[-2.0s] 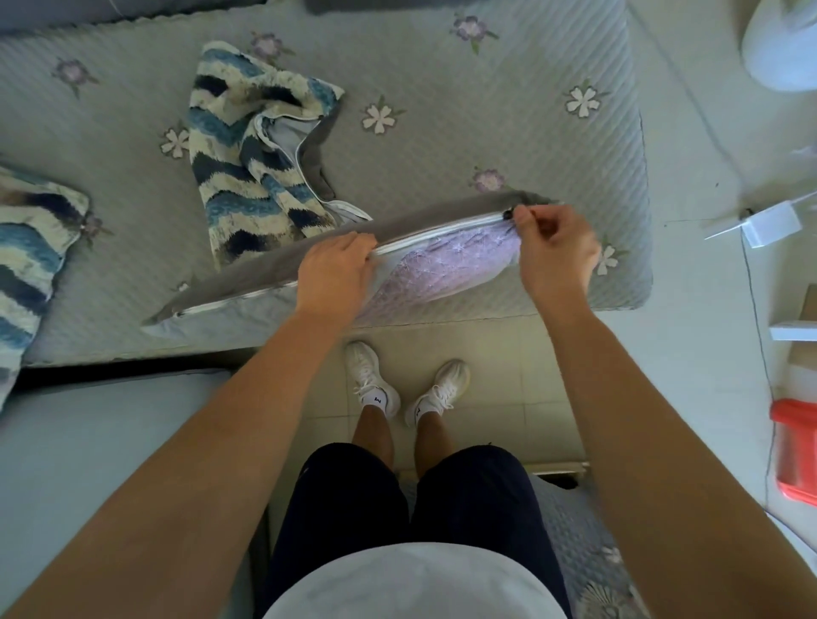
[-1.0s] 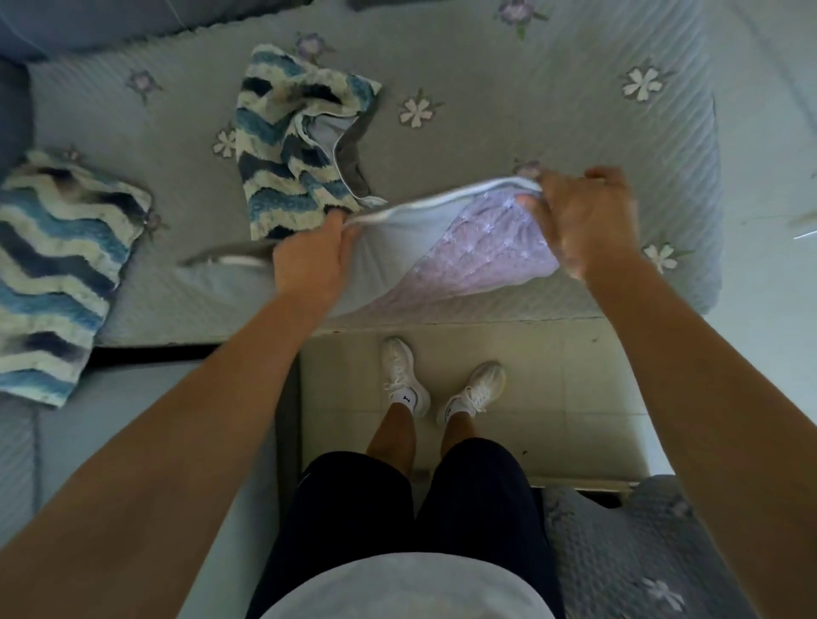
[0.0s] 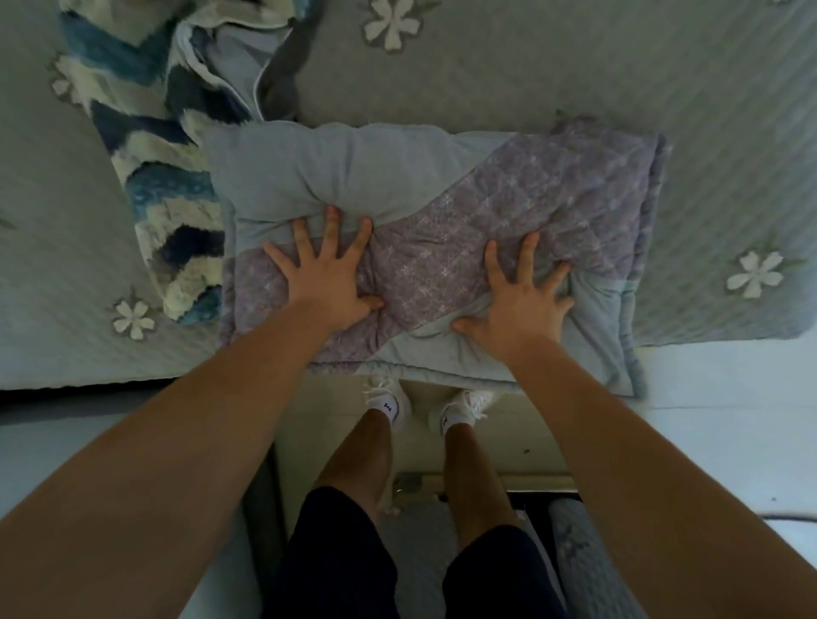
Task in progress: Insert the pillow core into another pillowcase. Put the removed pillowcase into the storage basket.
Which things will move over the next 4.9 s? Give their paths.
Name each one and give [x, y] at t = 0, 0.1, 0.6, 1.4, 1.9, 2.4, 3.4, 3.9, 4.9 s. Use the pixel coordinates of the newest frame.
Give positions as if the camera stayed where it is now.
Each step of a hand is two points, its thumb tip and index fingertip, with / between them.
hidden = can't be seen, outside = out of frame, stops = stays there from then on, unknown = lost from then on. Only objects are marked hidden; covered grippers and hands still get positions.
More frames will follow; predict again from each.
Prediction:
gray and purple quilted pillow: [437, 253] [436, 251] [404, 253] outside outside outside outside stops
blue and cream zigzag pillowcase: [166, 115] [166, 115] [166, 115] [166, 115] [166, 115] [166, 115] [151, 120] [37, 61] hidden
left hand: [390, 297]/[363, 215] [390, 295]/[364, 214] [362, 290]/[355, 224] outside outside outside [224, 180]/[196, 169] [161, 126]/[108, 69] unknown
right hand: [452, 320]/[493, 240] [454, 318]/[495, 241] [476, 321]/[493, 270] outside outside outside [257, 155]/[287, 92] [239, 74]/outside unknown

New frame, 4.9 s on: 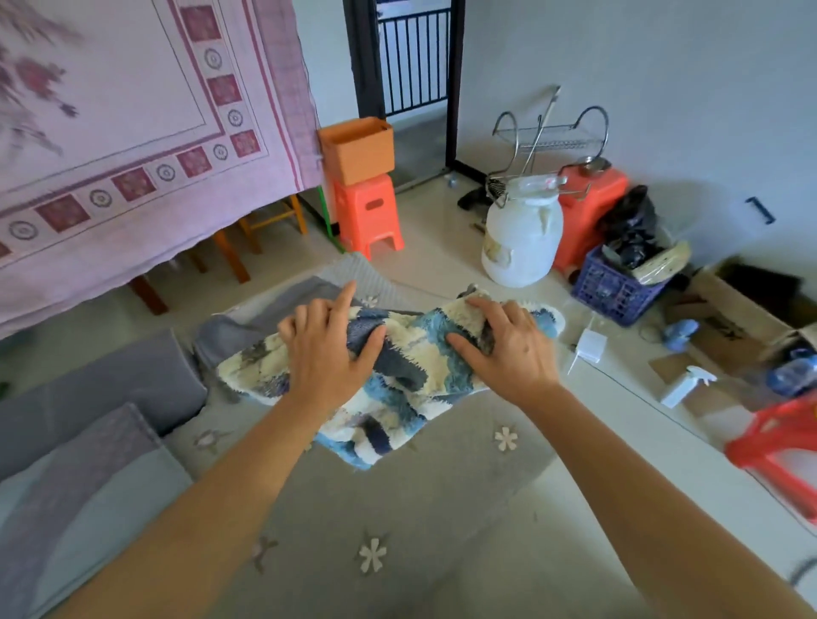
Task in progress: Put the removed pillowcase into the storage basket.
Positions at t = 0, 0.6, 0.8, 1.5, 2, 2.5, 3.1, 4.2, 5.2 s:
blue and cream zigzag pillowcase: [402, 364] [521, 250] [535, 201] [529, 136] [451, 115] [412, 81] [377, 63] [368, 147] [365, 142]
left hand: [380, 325]/[349, 286] [516, 213]/[489, 187] [529, 169]/[504, 148] [526, 116]/[504, 105] [440, 101]/[423, 82] [402, 70]/[388, 53] [368, 58]/[354, 44] [351, 142]/[338, 143] [367, 117]/[353, 122]
right hand: [452, 336]/[474, 301] [568, 210]/[578, 187] [576, 166]/[585, 144] [555, 111]/[555, 94] [467, 93]/[464, 74] [426, 68]/[427, 51] [389, 55]/[389, 45] [371, 148]/[369, 148] [375, 108]/[370, 104]

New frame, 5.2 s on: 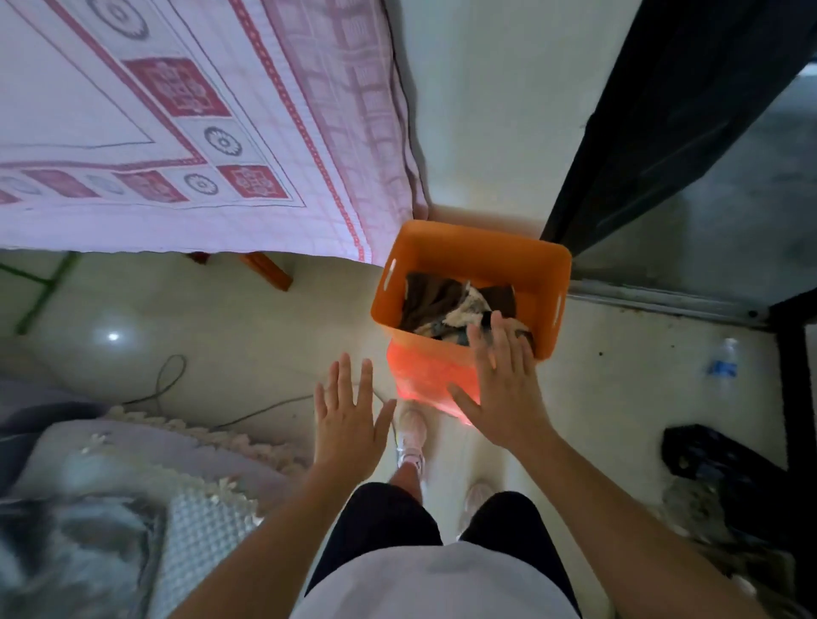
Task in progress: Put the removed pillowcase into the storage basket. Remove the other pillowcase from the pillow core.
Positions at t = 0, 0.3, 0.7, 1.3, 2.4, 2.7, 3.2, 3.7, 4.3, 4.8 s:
left hand: [389, 400]/[364, 366] [298, 547]/[259, 520] outside outside outside outside outside outside outside outside
right hand: [448, 380]/[476, 328] [356, 479]/[361, 409] outside/[120, 607] outside outside outside outside outside outside outside

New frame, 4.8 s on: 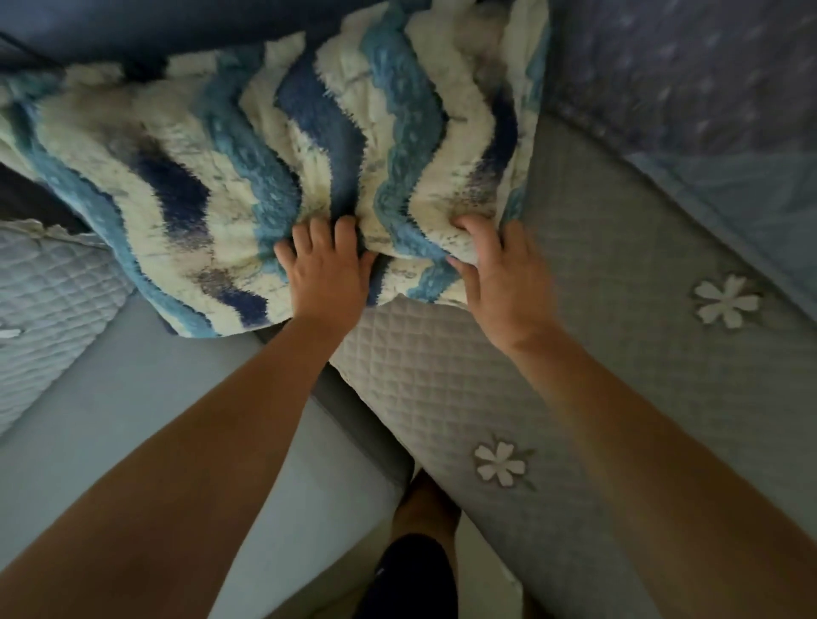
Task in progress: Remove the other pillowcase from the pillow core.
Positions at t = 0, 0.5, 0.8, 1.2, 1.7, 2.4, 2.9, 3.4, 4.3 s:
blue and cream zigzag pillowcase: [300, 166] [697, 479] [719, 508] [716, 562] outside outside outside outside outside
left hand: [363, 249]/[337, 232] [706, 582]/[681, 514] [783, 484]/[771, 391] [799, 529]/[714, 495] outside outside outside outside outside
right hand: [458, 259]/[464, 222] outside [779, 611]/outside outside outside outside outside outside outside

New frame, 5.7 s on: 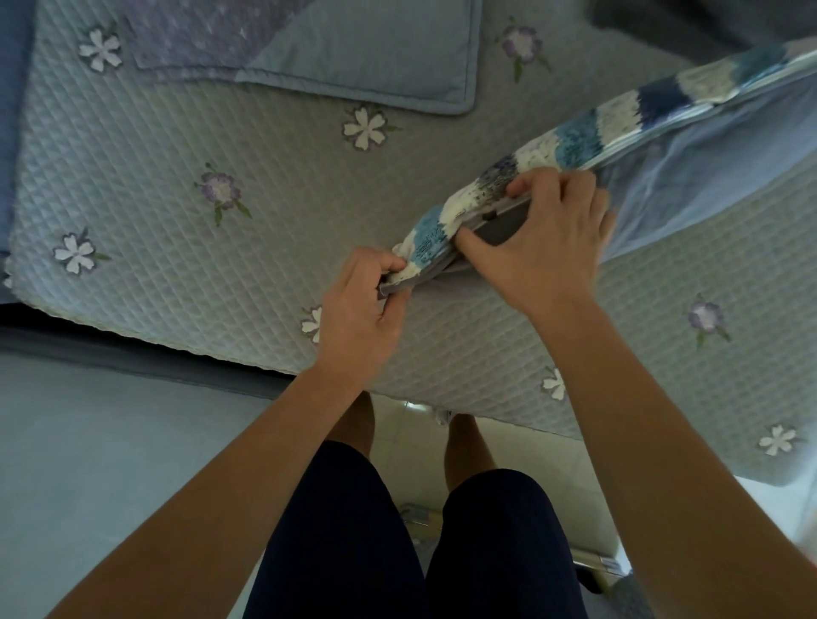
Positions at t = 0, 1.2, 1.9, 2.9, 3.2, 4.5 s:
blue and cream zigzag pillowcase: [606, 166] [748, 192] [745, 197] [754, 232] [752, 221] [581, 175]
white pillow core: hidden [559, 244] [605, 235] [609, 301] [617, 290] [511, 270]
left hand: [400, 280]/[393, 264] [553, 202]/[559, 186] [558, 137]/[553, 129] [671, 232]/[682, 213] [694, 215]/[692, 207] [525, 164]/[521, 162]
right hand: [463, 226]/[512, 190] [594, 248]/[616, 245] [705, 279]/[703, 273] [696, 262]/[694, 268] [672, 286]/[687, 275] [571, 221]/[574, 196]

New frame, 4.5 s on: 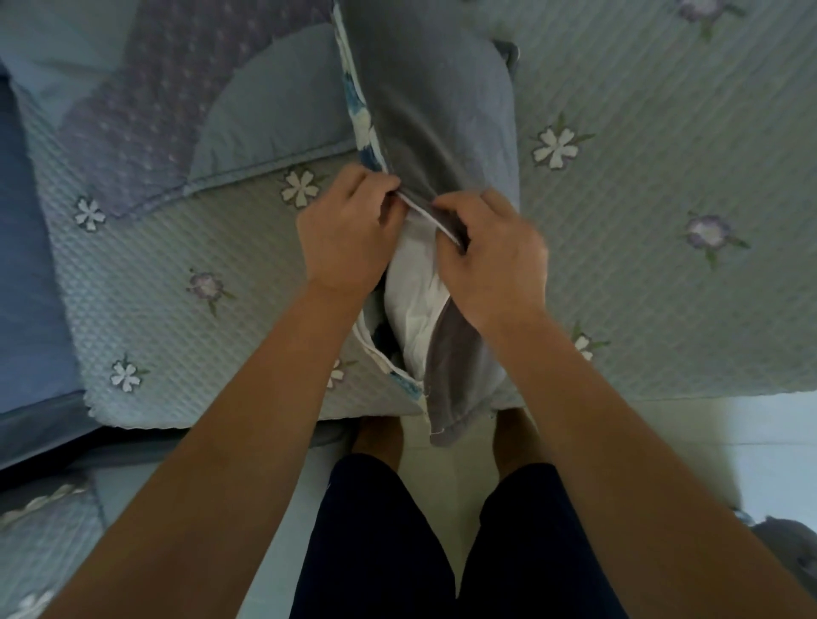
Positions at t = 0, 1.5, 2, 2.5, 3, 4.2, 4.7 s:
blue and cream zigzag pillowcase: [440, 179] [472, 155] [451, 156] [479, 204] [505, 210] [483, 221] [477, 203]
white pillow core: [415, 287] [444, 260] [406, 214] [424, 211] [590, 147] [573, 260] [583, 251]
left hand: [391, 188]/[387, 187] [422, 97]/[414, 101] outside/[375, 15] [366, 181]/[348, 218] outside/[609, 26] [466, 293]/[457, 289] [452, 267]/[423, 252]
right hand: [443, 226]/[439, 201] [492, 167]/[498, 151] [488, 193]/[474, 149] [550, 196]/[551, 183] [592, 195]/[595, 189] [556, 276]/[554, 276] [599, 252]/[606, 251]

